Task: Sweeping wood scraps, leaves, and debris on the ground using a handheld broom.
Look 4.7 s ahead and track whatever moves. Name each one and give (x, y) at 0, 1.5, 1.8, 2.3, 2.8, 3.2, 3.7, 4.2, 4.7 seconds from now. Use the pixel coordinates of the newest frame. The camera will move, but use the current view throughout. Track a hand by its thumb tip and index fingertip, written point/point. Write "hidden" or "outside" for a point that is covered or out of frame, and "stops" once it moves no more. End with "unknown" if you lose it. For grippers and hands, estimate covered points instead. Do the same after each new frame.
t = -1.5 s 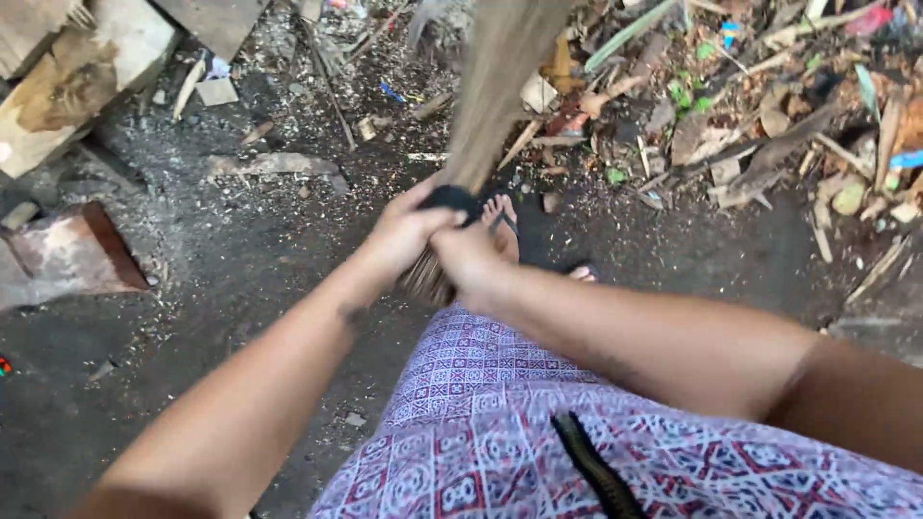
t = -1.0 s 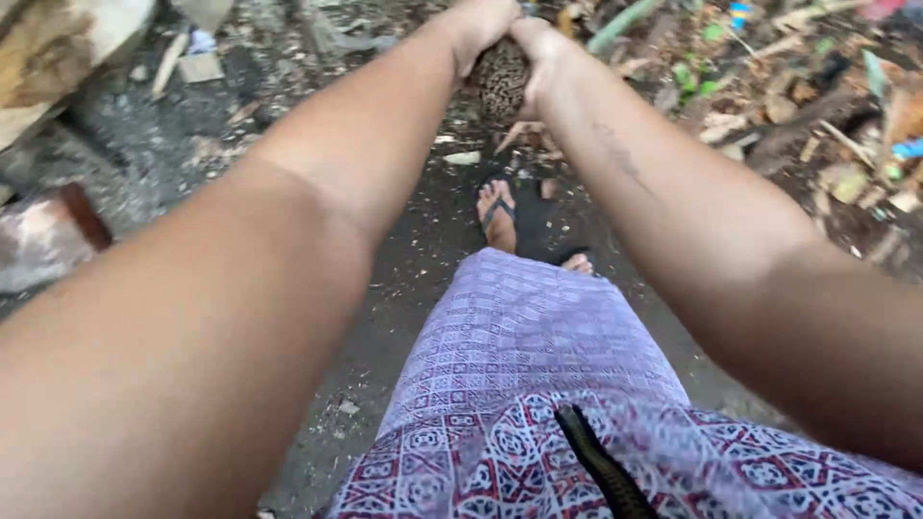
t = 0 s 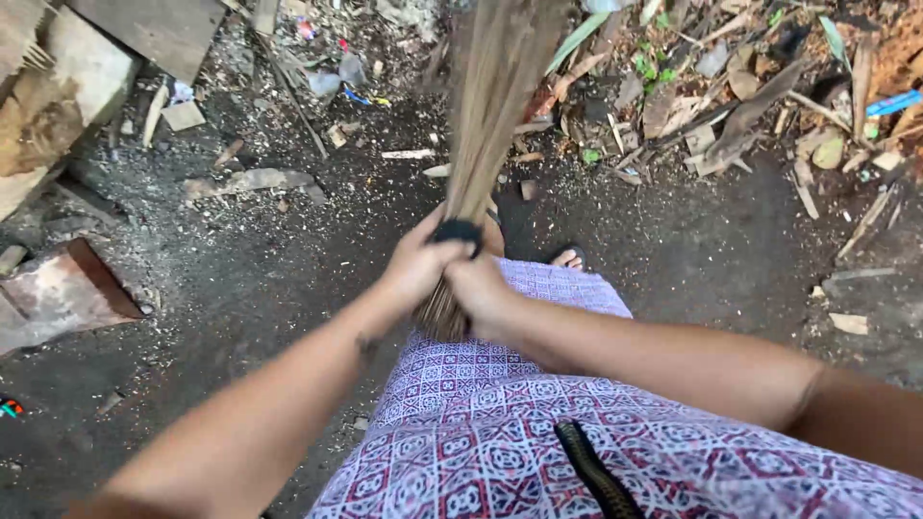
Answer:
stick broom with black band: (472, 180) (510, 101) (631, 102) (761, 115) (836, 90) (692, 157) (724, 196) (909, 62) (834, 44)
left hand: (468, 252)/(454, 204) (533, 141)/(520, 112) (643, 41)/(641, 57) (775, 189)/(725, 136) (837, 166)/(790, 124) (729, 168)/(727, 174) (785, 209)/(773, 206) (905, 151)/(893, 134) (891, 71)/(872, 83)
right hand: (453, 250)/(456, 223) (512, 149)/(490, 158) (611, 76)/(586, 91) (742, 210)/(712, 198) (789, 176)/(762, 183) (747, 171)/(721, 186) (761, 232)/(730, 247) (867, 168)/(824, 187) (843, 91)/(813, 107)

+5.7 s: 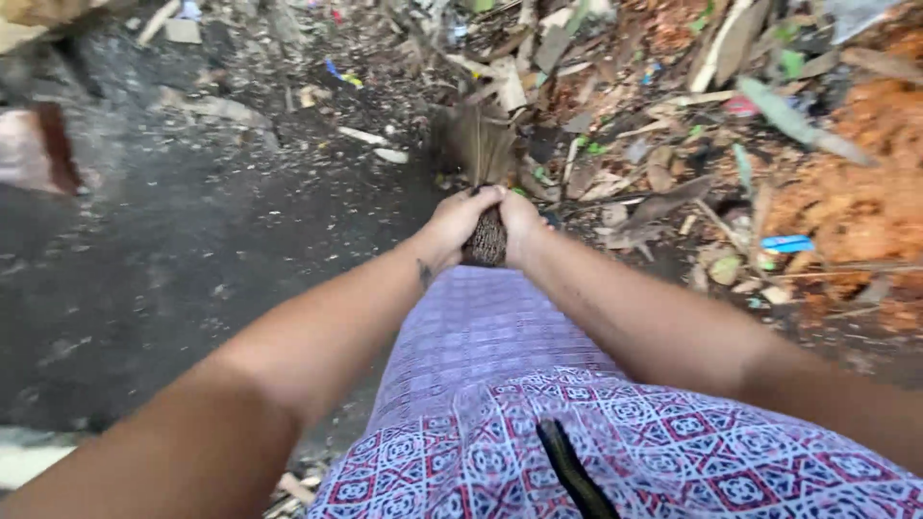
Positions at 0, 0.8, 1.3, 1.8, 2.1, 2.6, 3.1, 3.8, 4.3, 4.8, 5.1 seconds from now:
stick broom with black band: (482, 166) (519, 279) (561, 284) (618, 351) (779, 216) (821, 300) (793, 307) (558, 228) (547, 247) (619, 288) (618, 297)
left hand: (495, 186)/(504, 194) (495, 342)/(507, 323) (592, 312)/(596, 318) (669, 395)/(643, 374) (799, 262)/(795, 277) (798, 360)/(767, 325) (713, 256)/(665, 240) (579, 253)/(612, 254) (545, 278)/(599, 270) (601, 304)/(632, 305) (541, 256)/(567, 258)
right hand: (484, 191)/(465, 202) (489, 308)/(470, 314) (582, 305)/(557, 315) (629, 388)/(605, 402) (756, 242)/(715, 254) (817, 368)/(783, 386) (820, 408)/(777, 402) (587, 259)/(652, 242) (579, 274)/(626, 266) (701, 251)/(649, 262) (714, 374)/(743, 296)

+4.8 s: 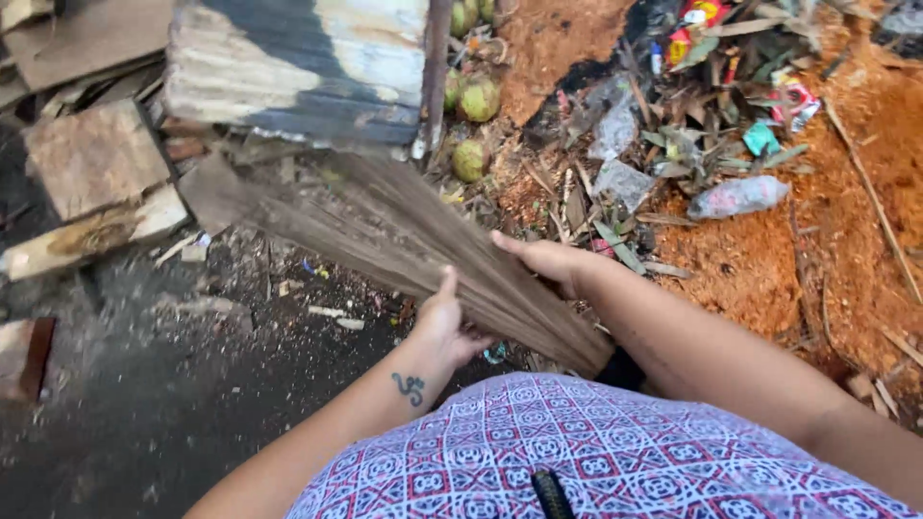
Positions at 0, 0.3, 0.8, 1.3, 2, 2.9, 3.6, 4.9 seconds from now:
stick broom with black band: (469, 274) (478, 292) (501, 346) (672, 219) (574, 316) hidden (429, 281) (491, 145)
long gray-green leaf: (619, 248) (619, 248) (619, 248) (651, 248) (712, 192) hidden hidden hidden
left hand: (450, 267)/(479, 284) (427, 276)/(449, 286) (456, 307)/(456, 331) (519, 320)/(527, 334) (542, 316)/(550, 329) (562, 285)/(576, 299) (415, 292)/(431, 303) (421, 258)/(441, 268)
right hand: (495, 235)/(494, 275) (524, 301)/(552, 284) (520, 395)/(528, 417) (701, 228)/(695, 242) (602, 327)/(598, 340) unknown

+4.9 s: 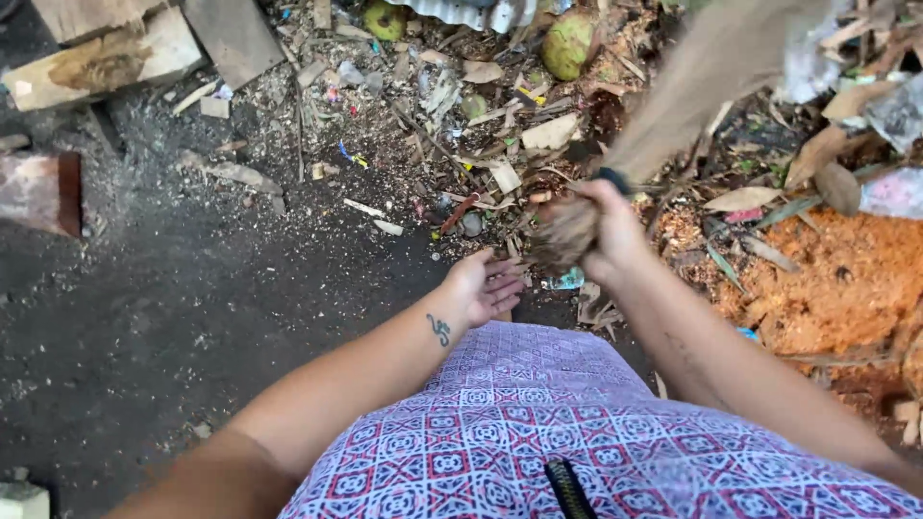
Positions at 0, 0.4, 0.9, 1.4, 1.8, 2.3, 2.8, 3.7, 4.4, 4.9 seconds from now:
stick broom with black band: (642, 144) (399, 176) (566, 160) (781, 172) (845, 315) (894, 343) outside outside outside outside
left hand: (492, 251)/(512, 263) (423, 265)/(444, 273) (460, 251)/(480, 261) (530, 269)/(548, 276) (700, 339)/(714, 347) (716, 380)/(722, 388) (758, 366)/(765, 376) (730, 381)/(731, 389) (768, 389)/(777, 401) (769, 385)/(778, 396)
right hand: (580, 184)/(573, 189) (407, 173)/(408, 192) (542, 188)/(527, 200) (825, 175)/(802, 189) (830, 373)/(808, 378) outside/(921, 367) outside outside outside unknown

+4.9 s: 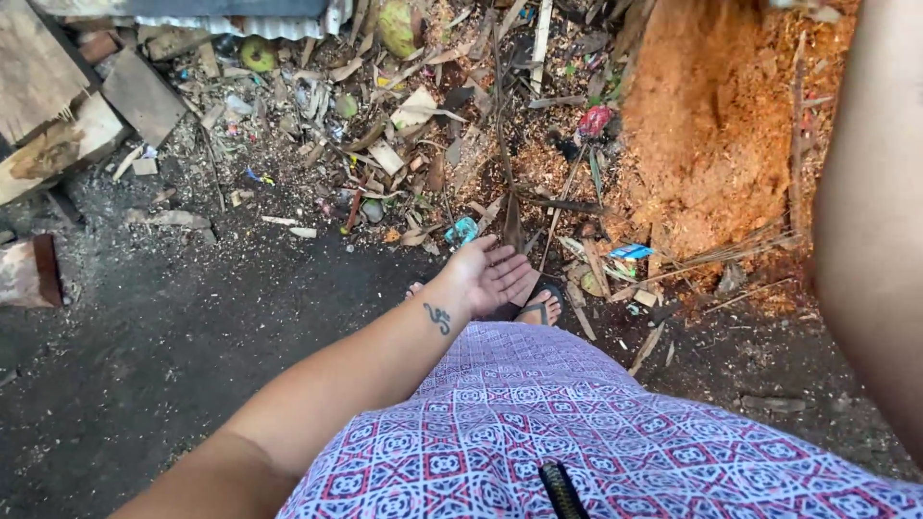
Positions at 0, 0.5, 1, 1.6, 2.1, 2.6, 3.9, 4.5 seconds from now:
stick broom with black band: (800, 92) (893, 60) (630, 330) (551, 316) (629, 350) (679, 486) (832, 391) outside
left hand: (494, 239)/(514, 250) (500, 238)/(522, 249) (584, 314)/(583, 349) (476, 299)/(477, 320) (557, 331)/(558, 351) (613, 386)/(613, 402) (660, 374)/(659, 389) (755, 307)/(750, 333)

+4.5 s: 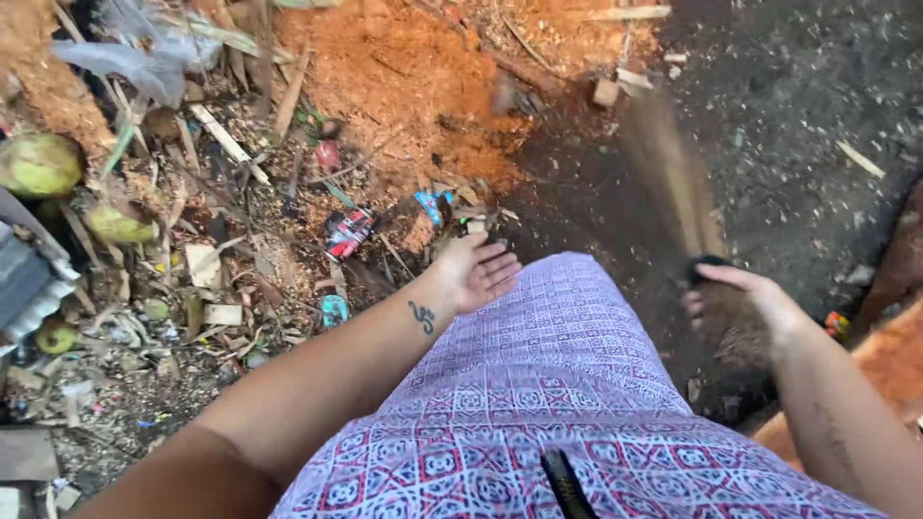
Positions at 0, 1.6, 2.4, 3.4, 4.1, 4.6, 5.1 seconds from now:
stick broom with black band: (692, 231) hidden outside (599, 223) (474, 194) (437, 308) (328, 99)
red snack wrapper: (349, 232) (349, 232) (349, 232) (349, 232) (349, 232) (349, 232) (287, 124)
left hand: (483, 235)/(506, 249) (562, 31)/(582, 42) outside (461, 301)/(484, 291) (454, 295)/(479, 282) (447, 344)/(462, 328) (427, 323)/(445, 299)

